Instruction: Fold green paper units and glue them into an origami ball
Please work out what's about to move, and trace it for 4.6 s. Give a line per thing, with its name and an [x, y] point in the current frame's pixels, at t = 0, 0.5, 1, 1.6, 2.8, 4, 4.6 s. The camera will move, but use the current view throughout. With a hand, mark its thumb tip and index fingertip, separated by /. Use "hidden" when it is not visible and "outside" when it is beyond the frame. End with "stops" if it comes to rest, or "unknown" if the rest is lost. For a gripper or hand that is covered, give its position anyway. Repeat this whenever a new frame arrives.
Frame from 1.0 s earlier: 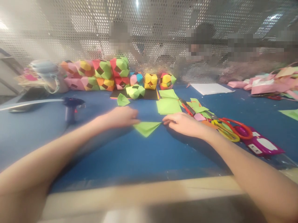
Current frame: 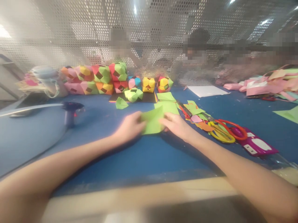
creased green paper square: [152, 121] [159, 119] [157, 119] [160, 126] stops
right hand: [159, 120]/[162, 123] [166, 121]/[166, 120] [165, 115]/[164, 109] [151, 141]/[150, 138] [192, 104]/[190, 107] [140, 119]/[148, 128] [164, 125]/[165, 139]

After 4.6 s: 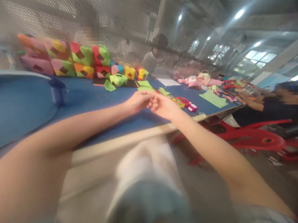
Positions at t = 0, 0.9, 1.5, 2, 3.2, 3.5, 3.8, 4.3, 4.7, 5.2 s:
creased green paper square: [149, 96] [149, 96] [149, 96] [149, 96] [143, 96] [146, 94] [146, 95] [145, 100] [145, 103] [144, 103]
left hand: [157, 96]/[155, 98] [159, 96]/[154, 98] [151, 103]/[149, 104] [144, 92]/[141, 94] [137, 93]/[136, 92] [142, 93]/[140, 92] [141, 93]/[139, 93] [136, 98]/[137, 98] stops
right hand: [153, 94]/[156, 99] [155, 95]/[159, 100] [149, 102]/[153, 107] [160, 87]/[162, 88] [147, 97]/[149, 99] [151, 95]/[152, 97] [151, 96]/[152, 96] [152, 101]/[150, 99] [151, 102]/[146, 100] [150, 101]/[148, 105]

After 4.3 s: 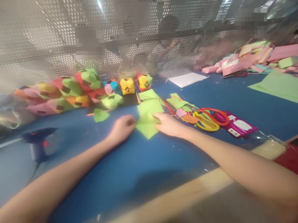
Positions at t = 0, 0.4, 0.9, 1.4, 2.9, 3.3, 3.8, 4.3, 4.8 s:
creased green paper square: [148, 126] [147, 130] [145, 131] [146, 130] [146, 139] [144, 141] [145, 141] [145, 142] [149, 144]
left hand: [134, 125]/[135, 125] [134, 125]/[136, 125] [134, 125]/[136, 126] [135, 124]/[136, 125] [136, 132]/[139, 133] [136, 131]/[137, 134] [136, 132]/[137, 135] [139, 134]/[137, 136] [143, 138]/[144, 141]
right hand: [158, 125]/[154, 123] [157, 126]/[149, 126] [153, 128]/[152, 132] [154, 125]/[155, 129] [154, 133]/[158, 140] [151, 139]/[156, 145] [152, 142]/[156, 147] [154, 143]/[156, 150] [162, 150]/[164, 154]

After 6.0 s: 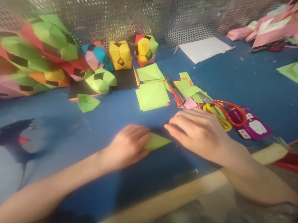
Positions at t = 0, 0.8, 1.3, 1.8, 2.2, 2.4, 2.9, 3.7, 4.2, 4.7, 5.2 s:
creased green paper square: [156, 142] [146, 120] [146, 126] [149, 127] [149, 132] [149, 127] [148, 121] [147, 127] [148, 130] [149, 134] [147, 133]
left hand: [150, 148]/[150, 137] [138, 121]/[137, 115] [139, 121]/[137, 116] [135, 121]/[142, 117] [137, 125]/[145, 124] [137, 123]/[143, 117] [134, 116]/[132, 108] [141, 126]/[141, 118] [142, 124]/[146, 120] [146, 127]/[149, 125] [145, 127]/[144, 127]
right hand: [168, 125]/[175, 131] [156, 124]/[153, 102] [156, 125]/[149, 111] [159, 122]/[148, 114] [159, 124]/[147, 122] [158, 122]/[150, 118] [155, 120]/[153, 114] [153, 123]/[151, 117] [154, 122]/[153, 114] [151, 126]/[152, 129] [152, 127]/[151, 129]

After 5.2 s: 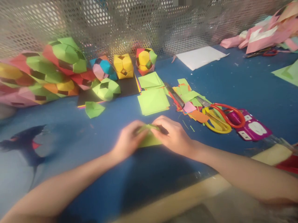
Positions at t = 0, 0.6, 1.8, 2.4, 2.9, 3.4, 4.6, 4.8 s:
left hand: [147, 130]/[147, 131] [147, 130]/[148, 131] [147, 133]/[149, 133] [150, 135]/[150, 132] [150, 133]/[148, 133] [149, 133]/[148, 132] [141, 126]/[149, 124] [145, 130]/[150, 124]
right hand: [153, 130]/[153, 131] [154, 129]/[153, 132] [154, 131]/[149, 136] [155, 132]/[149, 134] [157, 132]/[148, 134] [152, 133]/[152, 133] [156, 126]/[155, 132] [156, 127]/[156, 133]

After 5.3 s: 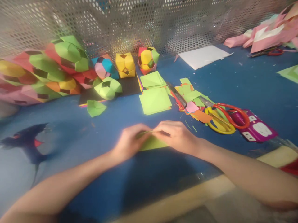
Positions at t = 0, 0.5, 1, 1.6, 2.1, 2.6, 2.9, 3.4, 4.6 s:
creased green paper square: [152, 142] [151, 143] [151, 146] [152, 137] [149, 134] [149, 136] [150, 138] [151, 138] [139, 120]
left hand: [150, 133]/[152, 134] [151, 134]/[152, 134] [150, 137]/[151, 138] [147, 131]/[146, 131] [142, 130]/[141, 129] [142, 130]/[141, 130] [143, 133]/[141, 133] [146, 134]/[143, 132] [137, 120]/[132, 119]
right hand: [154, 133]/[154, 135] [157, 131]/[156, 137] [155, 135]/[154, 138] [159, 126]/[157, 131] [163, 119]/[164, 129] [159, 121]/[172, 125] [159, 122]/[173, 126] [160, 124]/[174, 126] [148, 123]/[158, 128]

